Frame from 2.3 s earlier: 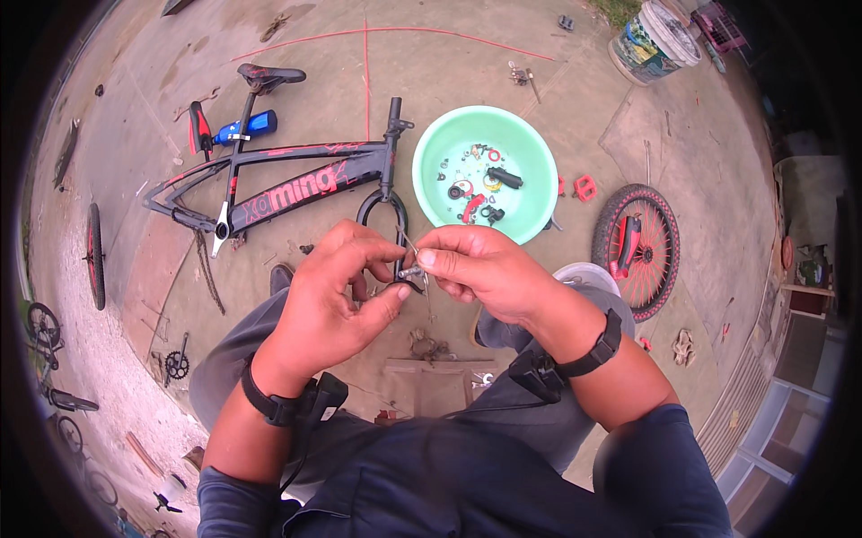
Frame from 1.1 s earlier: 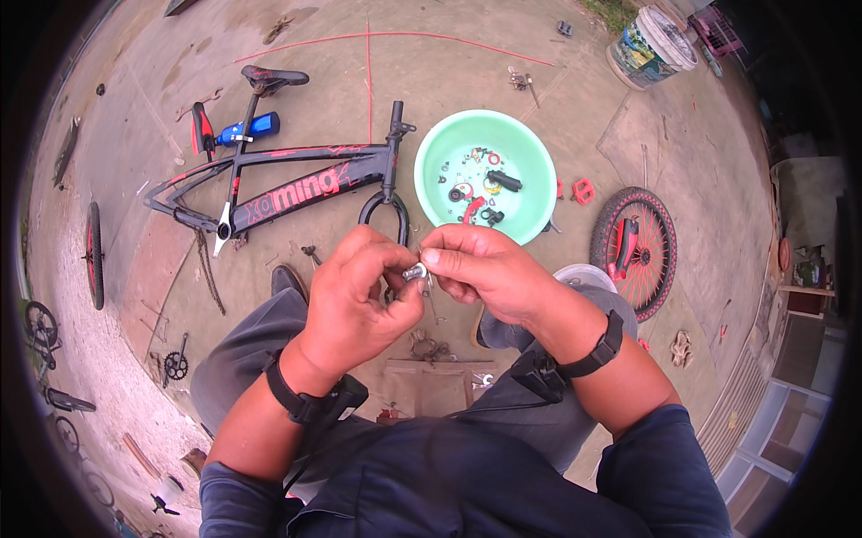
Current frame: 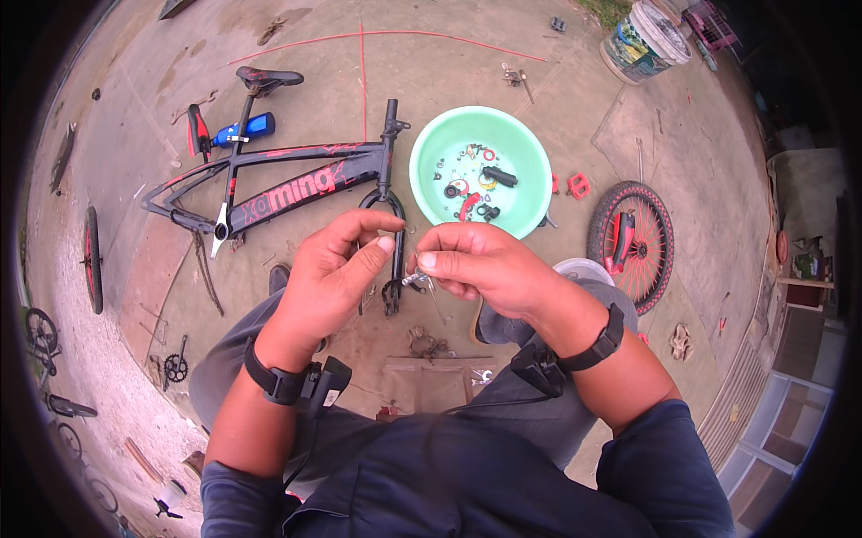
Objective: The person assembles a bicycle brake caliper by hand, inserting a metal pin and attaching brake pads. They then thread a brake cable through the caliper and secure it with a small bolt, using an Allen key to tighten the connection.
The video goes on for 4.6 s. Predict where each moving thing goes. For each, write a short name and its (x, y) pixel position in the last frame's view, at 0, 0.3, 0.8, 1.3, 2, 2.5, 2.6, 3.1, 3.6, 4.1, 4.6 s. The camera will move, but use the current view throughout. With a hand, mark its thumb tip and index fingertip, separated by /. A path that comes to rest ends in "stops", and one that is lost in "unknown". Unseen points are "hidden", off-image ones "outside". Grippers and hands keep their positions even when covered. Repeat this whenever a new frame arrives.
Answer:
wire brake return spring: (422, 278) (420, 276) (420, 279) (391, 266) (416, 211) (425, 207) (425, 207) (423, 207) (423, 209) (426, 213) (430, 215)
silver pivot bolt: (412, 280) (416, 288) (416, 291) (429, 249) (431, 207) (415, 210) (415, 210) (414, 210) (413, 213) (414, 218) (417, 225)
left hand: (386, 252)/(394, 236) (400, 255)/(409, 249) (397, 262)/(401, 259) (355, 247)/(360, 244) (391, 256)/(387, 254) (410, 253)/(407, 254) (412, 253)/(409, 253) (412, 254)/(408, 256) (417, 255)/(414, 260) (421, 260)/(417, 265) (416, 268)/(416, 260)
right hand: (422, 259)/(415, 270) (426, 268)/(412, 281) (426, 269)/(411, 287) (442, 230)/(428, 248) (444, 198)/(434, 212) (435, 204)/(422, 215) (434, 205)/(421, 216) (434, 207)/(419, 214) (431, 208)/(418, 216) stops

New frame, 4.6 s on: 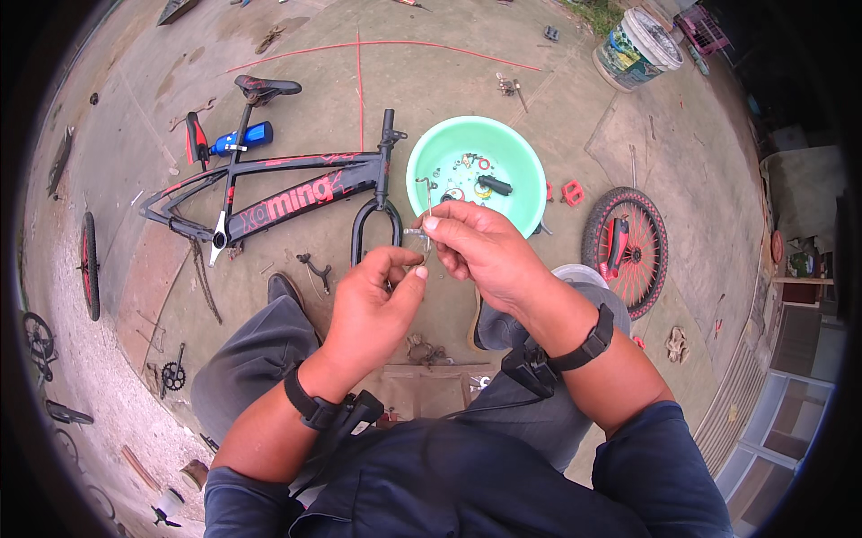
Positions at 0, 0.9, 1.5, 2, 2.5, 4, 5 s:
wire brake return spring: (430, 223) (428, 225) (430, 226) (425, 233) (421, 229) (458, 177) (459, 218)
silver pivot bolt: (418, 233) (413, 238) (418, 240) (413, 249) (410, 248) (454, 189) (448, 233)
black brake caliper arm with pad: (318, 272) hidden hidden hidden hidden (308, 271) (441, 286)
silver metal washer: hidden hidden (391, 242) (419, 250) (418, 248) (455, 186) hidden
left hand: (417, 274)/(416, 267) (373, 245)/(377, 232) (389, 252)/(396, 227) (408, 262)/(412, 234) (410, 262)/(406, 247) (318, 292)/(320, 285) (433, 270)/(432, 275)
right hand: (430, 218)/(414, 230) (426, 223)/(413, 235) (428, 224)/(417, 235) (426, 236)/(414, 244) (423, 234)/(413, 244) (457, 173)/(449, 191) (463, 222)/(446, 231)

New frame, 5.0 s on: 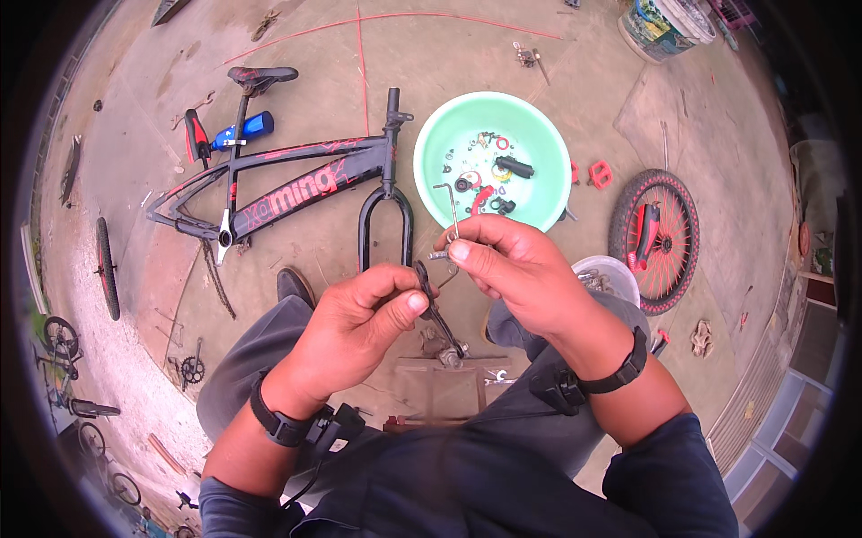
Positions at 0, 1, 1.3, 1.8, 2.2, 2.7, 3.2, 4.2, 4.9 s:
wire brake return spring: (454, 235) (451, 251) (450, 256) (460, 268) (507, 237) (538, 222) (555, 217) (634, 192) (466, 128)
silver pivot bolt: (440, 254) (435, 272) (435, 278) (449, 291) (496, 257) (532, 235) (552, 229) (643, 206) (463, 145)
black brake caliper arm with pad: (435, 312) (450, 311) (449, 315) (462, 326) (490, 298) (513, 288) (524, 279) (602, 250) (442, 174)
left hand: (422, 299)/(424, 300) (441, 295)/(432, 300) (441, 298)/(429, 304) (457, 304)/(445, 291) (345, 213)/(351, 200) (378, 235)/(382, 229) (442, 249)/(458, 240) (301, 255)/(302, 256) (357, 286)/(359, 283)
right hand: (457, 243)/(440, 248) (451, 262)/(434, 261) (456, 271)/(435, 265) (454, 299)/(444, 283) (497, 266)/(484, 253) (538, 240)/(511, 227) (559, 235)/(526, 227) (656, 219)/(617, 194) (453, 143)/(461, 151)

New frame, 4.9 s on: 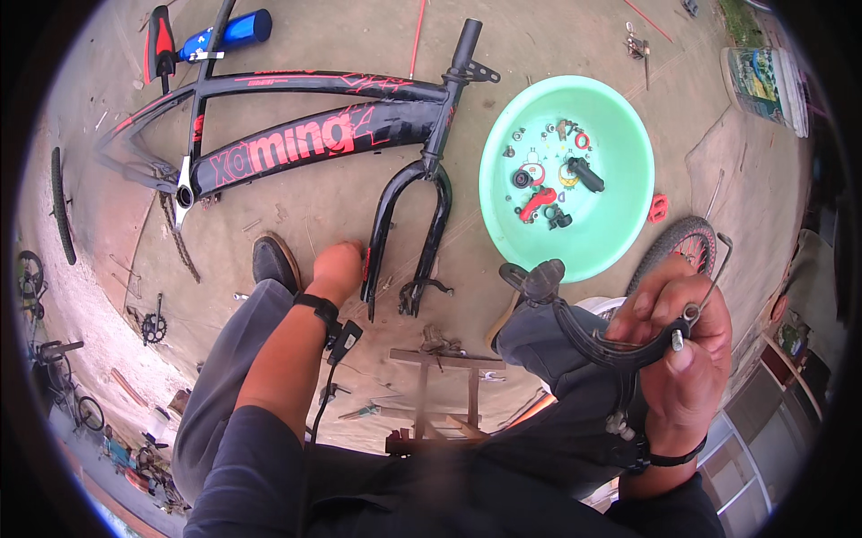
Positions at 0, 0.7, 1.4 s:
wire brake return spring: (692, 311) (654, 226) (647, 331)
silver pivot bolt: (677, 340) (641, 253) (624, 351)
black brake caliper arm with pad: (624, 358) (600, 276) (604, 381)
left hand: (355, 262)/(356, 256) (352, 256)/(349, 250) (619, 378)/(622, 361)
right hand: (677, 353)/(654, 311) (633, 268)/(620, 230) (629, 359)/(623, 330)

